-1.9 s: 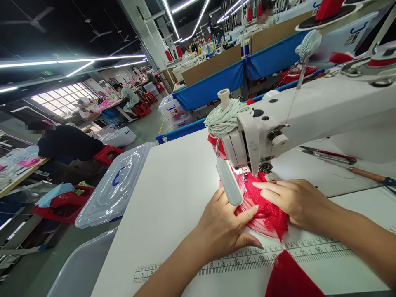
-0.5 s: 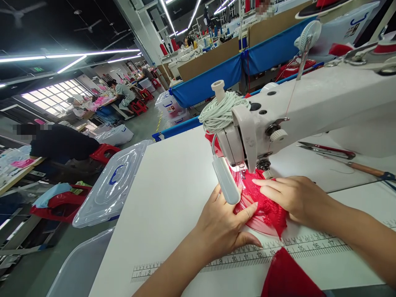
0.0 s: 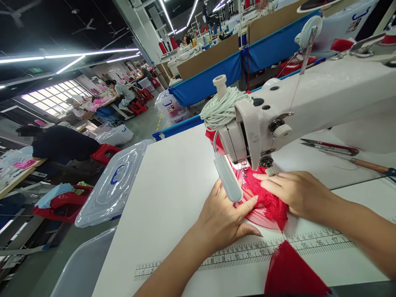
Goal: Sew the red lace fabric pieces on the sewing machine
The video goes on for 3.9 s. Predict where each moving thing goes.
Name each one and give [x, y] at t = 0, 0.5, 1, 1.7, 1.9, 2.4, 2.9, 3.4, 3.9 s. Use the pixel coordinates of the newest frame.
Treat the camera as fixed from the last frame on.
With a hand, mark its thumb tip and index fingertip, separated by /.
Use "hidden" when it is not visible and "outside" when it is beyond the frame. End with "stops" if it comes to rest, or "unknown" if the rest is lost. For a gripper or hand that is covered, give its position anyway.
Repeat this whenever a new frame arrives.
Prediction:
left hand: [267, 238]/[257, 198] [262, 229]/[253, 193] [267, 233]/[251, 191] [264, 233]/[251, 190] [263, 230]/[249, 188] [267, 227]/[250, 188] [263, 226]/[250, 189] [262, 224]/[249, 188] [263, 227]/[248, 191]

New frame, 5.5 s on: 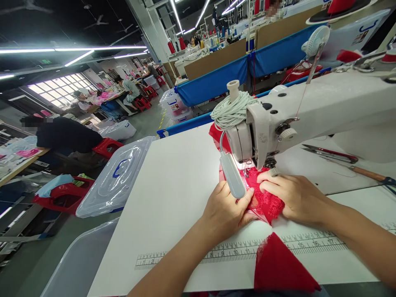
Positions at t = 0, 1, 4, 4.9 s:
red lace fabric piece: [260, 195] [261, 194] [257, 185] [258, 183]
left hand: [261, 218]/[252, 189] [266, 221]/[252, 190] outside [251, 206]/[253, 217]

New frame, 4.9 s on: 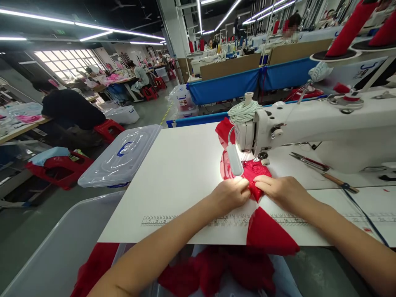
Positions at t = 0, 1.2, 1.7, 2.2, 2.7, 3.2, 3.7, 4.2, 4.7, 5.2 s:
left hand: [242, 188]/[242, 197] [245, 171]/[233, 176] unknown
right hand: [269, 185]/[262, 189] [256, 175]/[265, 177] [256, 178]/[255, 169] [260, 172]/[260, 176] [263, 174]/[260, 176] [271, 181]/[260, 183] [271, 180]/[262, 184] [272, 180]/[264, 184] [269, 175]/[264, 182] [268, 180]/[256, 182]

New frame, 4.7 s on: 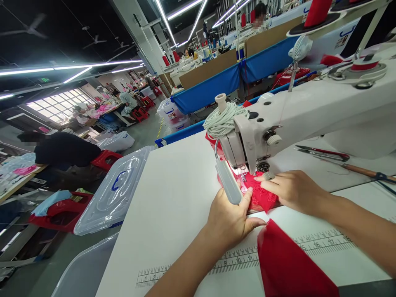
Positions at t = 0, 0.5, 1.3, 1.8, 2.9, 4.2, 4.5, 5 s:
red lace fabric piece: [257, 192] [257, 192] [256, 190] [253, 187] [252, 185] [250, 183] [249, 182] [246, 180]
left hand: [268, 226]/[250, 190] [279, 242]/[255, 197] [273, 233]/[252, 195] [250, 204]/[249, 205] [248, 199]/[254, 201] [278, 229]/[250, 192] [287, 236]/[253, 194] [284, 231]/[254, 193]
right hand: [280, 184]/[275, 195] [280, 190]/[265, 196] [282, 188]/[273, 196] [273, 189]/[268, 191] [278, 186]/[274, 196] [271, 179]/[270, 190] [275, 182]/[264, 187] [270, 192]/[256, 196]

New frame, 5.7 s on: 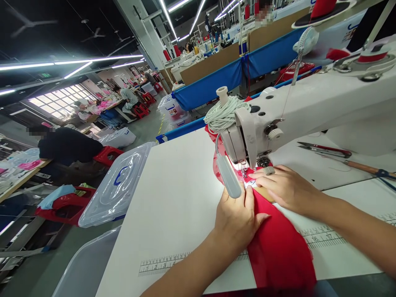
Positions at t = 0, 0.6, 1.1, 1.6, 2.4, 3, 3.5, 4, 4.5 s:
red lace fabric piece: [241, 175] [238, 172] [236, 168] [221, 159] stops
red curved fabric panel: [280, 247] [278, 244] [274, 237] [274, 238] [268, 217] [268, 221] [291, 226] [285, 223] [280, 217]
left hand: [274, 212]/[252, 188] [267, 206]/[251, 185] [241, 191]/[243, 178] [238, 200]/[241, 200] [289, 246]/[274, 255] outside/[314, 258] [270, 226]/[284, 226] [261, 231]/[271, 220] [286, 268]/[300, 279]
right hand: [266, 185]/[258, 190] [263, 183]/[260, 189] [269, 178]/[258, 183] [281, 187]/[285, 196] [282, 218]/[281, 206] [273, 218]/[274, 211] [304, 233]/[277, 248] [333, 257]/[339, 278] [312, 237]/[317, 250]

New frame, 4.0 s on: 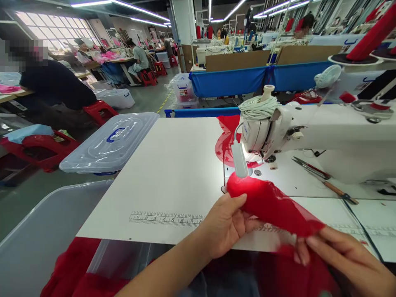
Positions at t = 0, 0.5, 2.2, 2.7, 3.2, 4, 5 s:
red curved fabric panel: [272, 205] [268, 201] [258, 227] [261, 231] [270, 224] [268, 205] [266, 211]
left hand: [256, 203]/[264, 199] [265, 231]/[271, 243] outside outside outside [245, 207]/[240, 212] [253, 192]/[258, 197]
right hand: [300, 230]/[297, 247] [290, 216]/[288, 227] outside outside outside/[312, 282] [256, 233]/[253, 221] [277, 199]/[258, 198]

